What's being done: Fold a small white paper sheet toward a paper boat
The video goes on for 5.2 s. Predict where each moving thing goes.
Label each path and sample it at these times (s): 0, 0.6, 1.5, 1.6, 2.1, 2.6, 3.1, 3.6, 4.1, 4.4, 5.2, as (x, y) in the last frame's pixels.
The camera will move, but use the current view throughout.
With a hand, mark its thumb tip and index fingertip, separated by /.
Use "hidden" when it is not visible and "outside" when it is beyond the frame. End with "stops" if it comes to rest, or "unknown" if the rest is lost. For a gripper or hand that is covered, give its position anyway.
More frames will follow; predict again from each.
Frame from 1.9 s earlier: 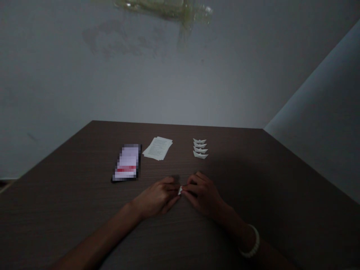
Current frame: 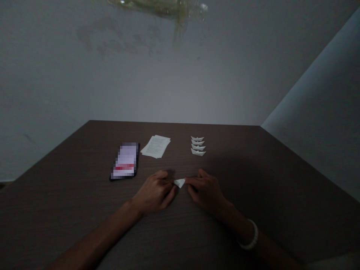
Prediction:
small folded white paper: (180, 183) (179, 181) (180, 182) (181, 183) (181, 183) (182, 182) (178, 182) (175, 178) stops
left hand: (175, 187)/(172, 194) (175, 188)/(175, 189) (175, 188)/(177, 186) (176, 190)/(181, 186) (175, 189)/(180, 183) (177, 188)/(181, 183) (176, 184)/(175, 184) (173, 182)/(173, 182) (172, 178)/(173, 184) (172, 177)/(176, 177) (171, 176)/(174, 177)
right hand: (190, 185)/(185, 183) (190, 186)/(183, 185) (191, 188)/(183, 188) (191, 188)/(181, 187) (193, 191)/(189, 192) (195, 192)/(193, 195) (186, 182)/(185, 184) (180, 179)/(180, 178) (179, 174)/(180, 176) (181, 174)/(181, 177) (176, 179)/(175, 178)

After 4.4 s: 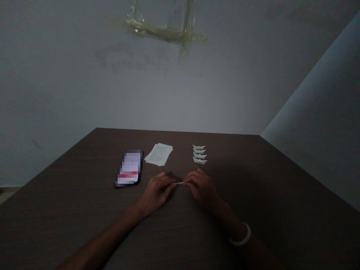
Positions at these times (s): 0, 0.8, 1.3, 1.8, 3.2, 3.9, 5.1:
left hand: (176, 184)/(180, 185) (175, 184)/(178, 184) (176, 184)/(178, 185) (175, 186)/(180, 185) (173, 190)/(181, 190) (178, 190)/(178, 195) (174, 187)/(179, 185)
right hand: (185, 182)/(185, 185) (180, 187)/(178, 186) (180, 187)/(179, 184) (182, 185)/(178, 180) (182, 189)/(177, 188) (182, 192)/(177, 189) (181, 188)/(178, 184)

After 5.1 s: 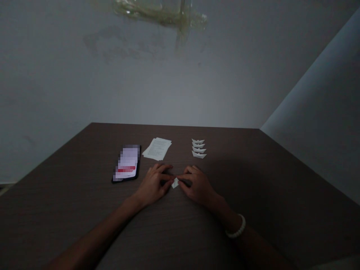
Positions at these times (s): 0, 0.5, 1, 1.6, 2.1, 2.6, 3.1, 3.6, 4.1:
left hand: (172, 181)/(177, 179) (172, 181)/(176, 181) (171, 180)/(176, 181) (172, 181)/(174, 183) (174, 186)/(175, 183) (174, 182)/(173, 185) (173, 180)/(170, 185) (174, 179)/(175, 182) (173, 178)/(175, 181)
right hand: (180, 182)/(176, 177) (176, 182)/(177, 179) (174, 183)/(177, 181) (174, 186)/(177, 181) (177, 182)/(178, 182) (176, 181)/(176, 182) (178, 178)/(177, 180) stops

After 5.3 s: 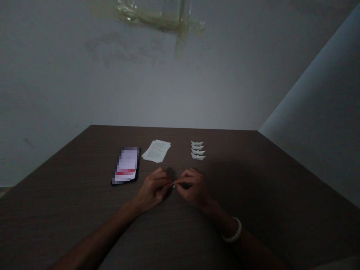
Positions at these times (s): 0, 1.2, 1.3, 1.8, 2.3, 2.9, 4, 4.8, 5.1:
left hand: (172, 184)/(174, 189) (171, 183)/(176, 182) (171, 182)/(175, 182) (171, 182)/(175, 176) (171, 180)/(174, 179) (172, 183)/(175, 183) (172, 187)/(174, 191) (172, 185)/(173, 186) (173, 185)/(172, 190)

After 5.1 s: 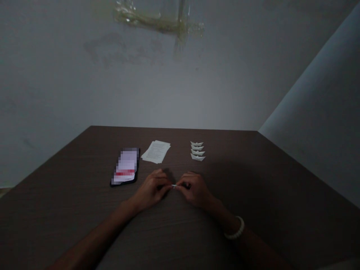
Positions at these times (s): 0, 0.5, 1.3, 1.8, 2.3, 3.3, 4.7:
left hand: (173, 186)/(172, 191) (173, 185)/(172, 191) (174, 186)/(173, 192) (174, 186)/(176, 190) (173, 183)/(173, 188) (172, 188)/(178, 187) (176, 188)/(180, 186)
right hand: (176, 188)/(177, 189) (176, 186)/(176, 188) (176, 186)/(175, 189) (178, 185)/(178, 188) (177, 183)/(177, 184) (179, 181)/(178, 182) (187, 187)/(185, 185)

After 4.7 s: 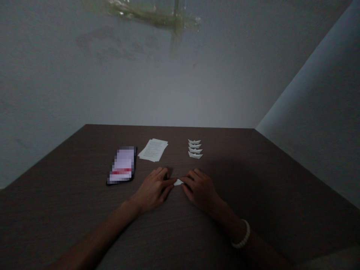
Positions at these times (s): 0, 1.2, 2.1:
small folded white paper: (177, 182) (173, 183) (169, 184)
left hand: (173, 185)/(177, 184) (163, 197)/(172, 189) (159, 205)/(169, 191)
right hand: (184, 185)/(182, 183) (181, 186)/(180, 184) (175, 183)/(174, 186)

